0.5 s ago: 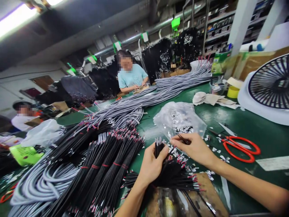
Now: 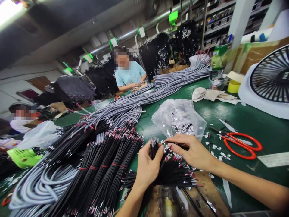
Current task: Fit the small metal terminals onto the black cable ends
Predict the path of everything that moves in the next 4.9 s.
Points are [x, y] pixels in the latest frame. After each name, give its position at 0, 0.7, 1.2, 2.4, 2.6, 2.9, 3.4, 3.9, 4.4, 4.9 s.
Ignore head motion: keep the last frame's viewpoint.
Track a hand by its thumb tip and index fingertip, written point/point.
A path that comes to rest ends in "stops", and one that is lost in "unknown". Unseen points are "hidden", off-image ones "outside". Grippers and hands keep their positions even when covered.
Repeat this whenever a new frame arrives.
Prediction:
left hand: [163, 145]/[162, 149] [162, 145]/[160, 156] [169, 149]/[165, 151] [166, 145]/[166, 149] [167, 147]/[166, 150] [168, 148]/[166, 148] [168, 148]/[166, 151] [170, 150]/[169, 157] [166, 144]/[165, 151] [165, 146]/[165, 149]
right hand: [169, 145]/[163, 143] [170, 146]/[164, 145] [170, 146]/[165, 143] [170, 142]/[164, 138] [170, 144]/[164, 144] [170, 145]/[164, 145] [169, 145]/[166, 144] [172, 145]/[169, 148] [170, 140]/[165, 135] [170, 140]/[167, 135]

